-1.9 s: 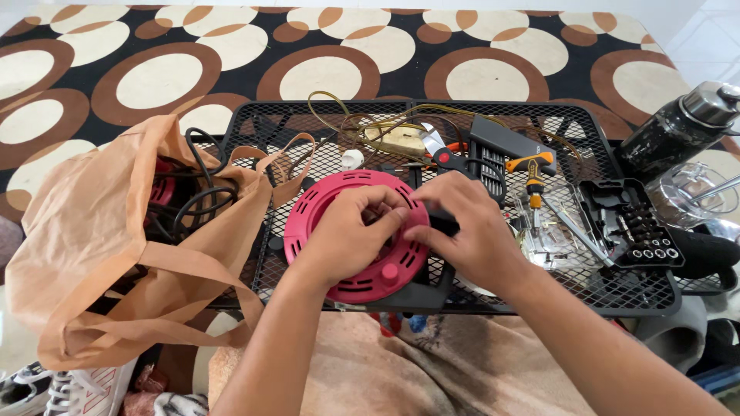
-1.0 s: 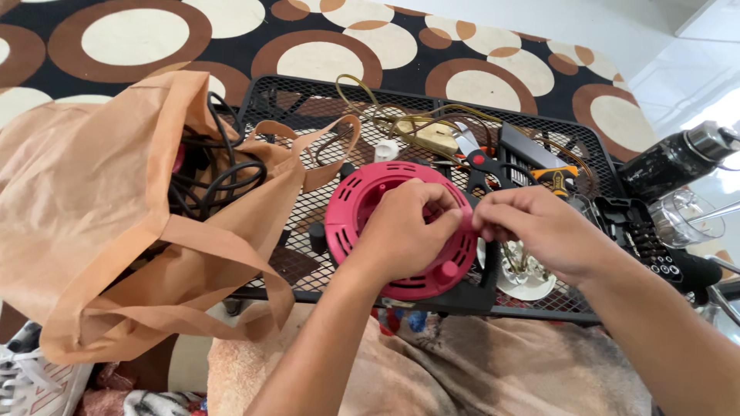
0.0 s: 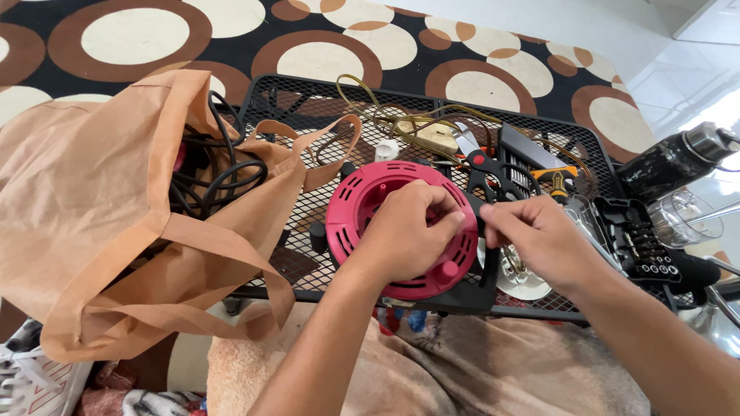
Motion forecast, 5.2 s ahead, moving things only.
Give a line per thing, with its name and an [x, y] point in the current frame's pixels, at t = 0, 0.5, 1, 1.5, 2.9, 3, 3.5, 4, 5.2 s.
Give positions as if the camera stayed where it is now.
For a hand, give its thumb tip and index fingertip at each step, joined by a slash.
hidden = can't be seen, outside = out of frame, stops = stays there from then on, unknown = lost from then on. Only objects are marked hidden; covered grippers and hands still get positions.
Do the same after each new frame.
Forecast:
pink cable reel with black handle: [402, 230] [395, 230] [406, 230] [409, 230] [393, 229] [394, 230] [394, 229] [385, 239] [404, 249]
left hand: [463, 219]/[454, 216] [454, 215]/[446, 220] [464, 219]/[458, 218] [470, 219]/[464, 217] [416, 205]/[410, 195] [411, 219]/[399, 208] [393, 213]/[385, 220] [421, 228]/[409, 234] [465, 223]/[469, 238]
right hand: [479, 215]/[484, 237] [464, 225]/[466, 212] [498, 226]/[502, 209] [486, 220]/[493, 215] [450, 200]/[452, 192] [449, 198]/[452, 191] [461, 295]/[477, 260] [484, 255]/[476, 235] [473, 208]/[472, 192]

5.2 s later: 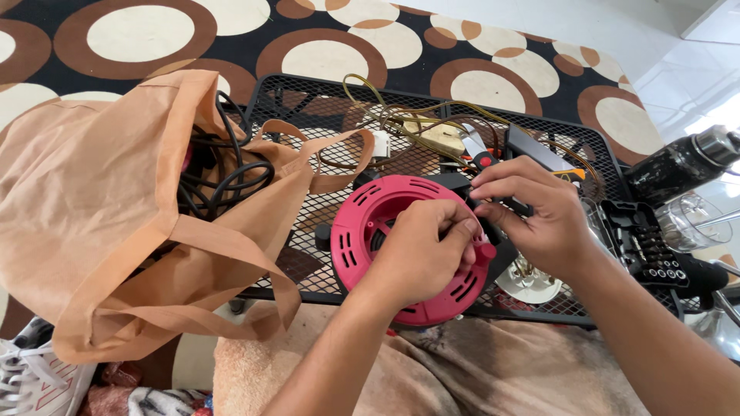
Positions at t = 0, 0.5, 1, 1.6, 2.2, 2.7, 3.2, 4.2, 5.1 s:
pink cable reel with black handle: [409, 250] [402, 245] [398, 243] [400, 244] [388, 243] [388, 243] [397, 244] stops
left hand: [471, 224]/[475, 239] [464, 218]/[462, 223] [461, 214]/[464, 223] [466, 219]/[466, 228] [450, 224]/[452, 232] [452, 233]/[453, 240] [460, 228]/[450, 216] [417, 220]/[412, 216] [425, 215]/[423, 217]
right hand: [479, 209]/[478, 193] [476, 213]/[475, 221] [473, 216]/[478, 200] [488, 205]/[486, 208] [464, 231]/[468, 228] [456, 220]/[450, 202] [451, 202]/[455, 199] [447, 220]/[449, 213] [440, 219]/[442, 211]

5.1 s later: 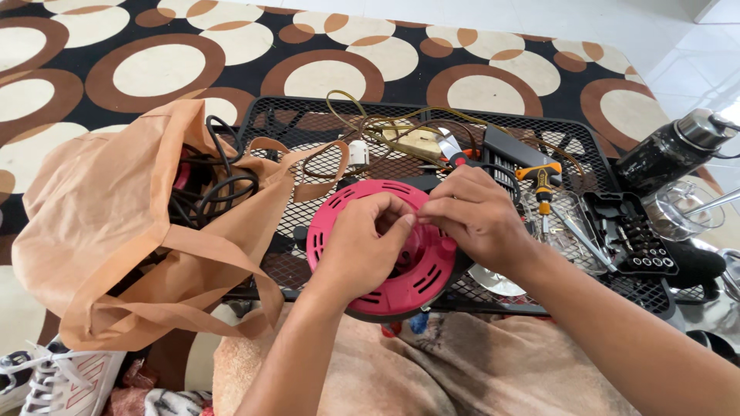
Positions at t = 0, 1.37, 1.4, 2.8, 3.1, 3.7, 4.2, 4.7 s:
pink cable reel with black handle: [383, 247] [386, 245] [386, 245] [388, 246] [382, 246] [365, 250] [378, 249] [387, 249]
left hand: [411, 219]/[410, 221] [418, 214]/[414, 220] [418, 215]/[414, 220] [427, 218]/[423, 220] [424, 219]/[420, 220] [407, 222]/[408, 228] [413, 217]/[412, 223] [410, 203]/[416, 210]
right hand: [424, 222]/[425, 214] [450, 209]/[453, 213] [451, 212]/[451, 208] [441, 217]/[442, 211] [438, 211]/[445, 218] [421, 224]/[421, 212] [491, 204]/[490, 207] [525, 227]/[527, 213]

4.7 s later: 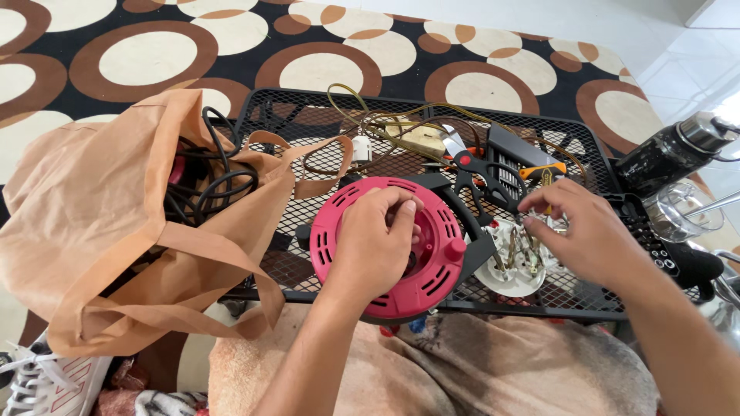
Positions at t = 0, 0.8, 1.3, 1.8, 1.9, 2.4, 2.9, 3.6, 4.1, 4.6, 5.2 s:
pink cable reel with black handle: [387, 247] [387, 245] [387, 245] [390, 244] [390, 244] [390, 244] [390, 244] [390, 244] [390, 244] [389, 244] [371, 248]
brass contact strips with small red indicator: [523, 246] [511, 246] [534, 230] [486, 197] [479, 200] [466, 205] [465, 199] [463, 199] [461, 202] [464, 201] [470, 186]
left hand: [412, 201]/[417, 208] [412, 202]/[414, 207] [415, 203]/[417, 212] [424, 202]/[424, 210] [426, 204]/[426, 211] [429, 208]/[428, 214] [436, 215]/[436, 219] [436, 218]/[435, 221] [435, 218]/[435, 221] [432, 213]/[430, 217] [406, 218]/[407, 225]
right hand: [526, 226]/[527, 212] [512, 249]/[504, 233] [542, 221]/[532, 210] [491, 190]/[478, 182] [484, 194]/[472, 186] [482, 197]/[469, 190] [489, 187]/[474, 177] [496, 187]/[472, 178] [495, 187]/[471, 181] [485, 193]/[471, 179] [454, 179]/[441, 170]

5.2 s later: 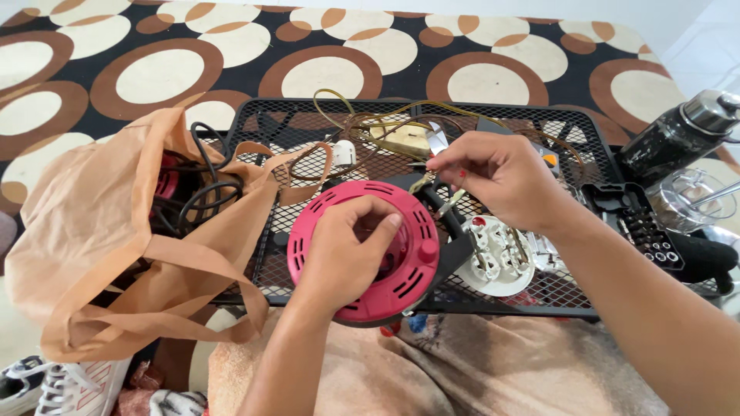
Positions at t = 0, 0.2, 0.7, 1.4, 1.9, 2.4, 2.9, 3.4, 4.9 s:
pink cable reel with black handle: [364, 250] [360, 252] [367, 252] [380, 249] [372, 251] [365, 252] [371, 251] stops
brass contact strips with small red indicator: [438, 187] [442, 186] [432, 192] [429, 191] [429, 202] stops
left hand: [398, 219]/[400, 226] [393, 220]/[395, 227] [406, 220]/[406, 219] [414, 214]/[412, 214] [401, 215]/[405, 213] [395, 218]/[395, 217] stops
right hand: [446, 176]/[432, 168] [447, 172]/[433, 165] [440, 175]/[430, 157] [426, 193]/[421, 178] [431, 200]/[428, 184] [426, 203]/[425, 185] stops

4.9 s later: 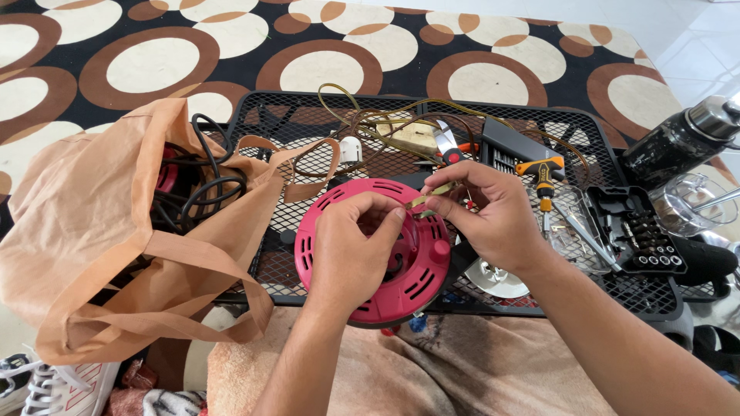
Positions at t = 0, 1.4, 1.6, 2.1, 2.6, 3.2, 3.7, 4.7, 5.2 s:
brass contact strips with small red indicator: [428, 200] [429, 199] [428, 199] [429, 200] [429, 200] [430, 200] [445, 196] [451, 195] [453, 194]
left hand: [400, 211]/[402, 213] [406, 220]/[403, 212] [405, 219]/[404, 216] [407, 221]/[406, 217] [408, 219]/[410, 213] [407, 217]/[409, 212] [419, 215]/[420, 210] [424, 216]/[425, 209] [424, 218]/[427, 211]
right hand: [430, 203]/[429, 186] [432, 193]/[422, 175] [432, 193]/[423, 174] [431, 195]/[421, 174] [433, 193]/[425, 171] [434, 192]/[428, 171] [452, 190]/[444, 169] stops

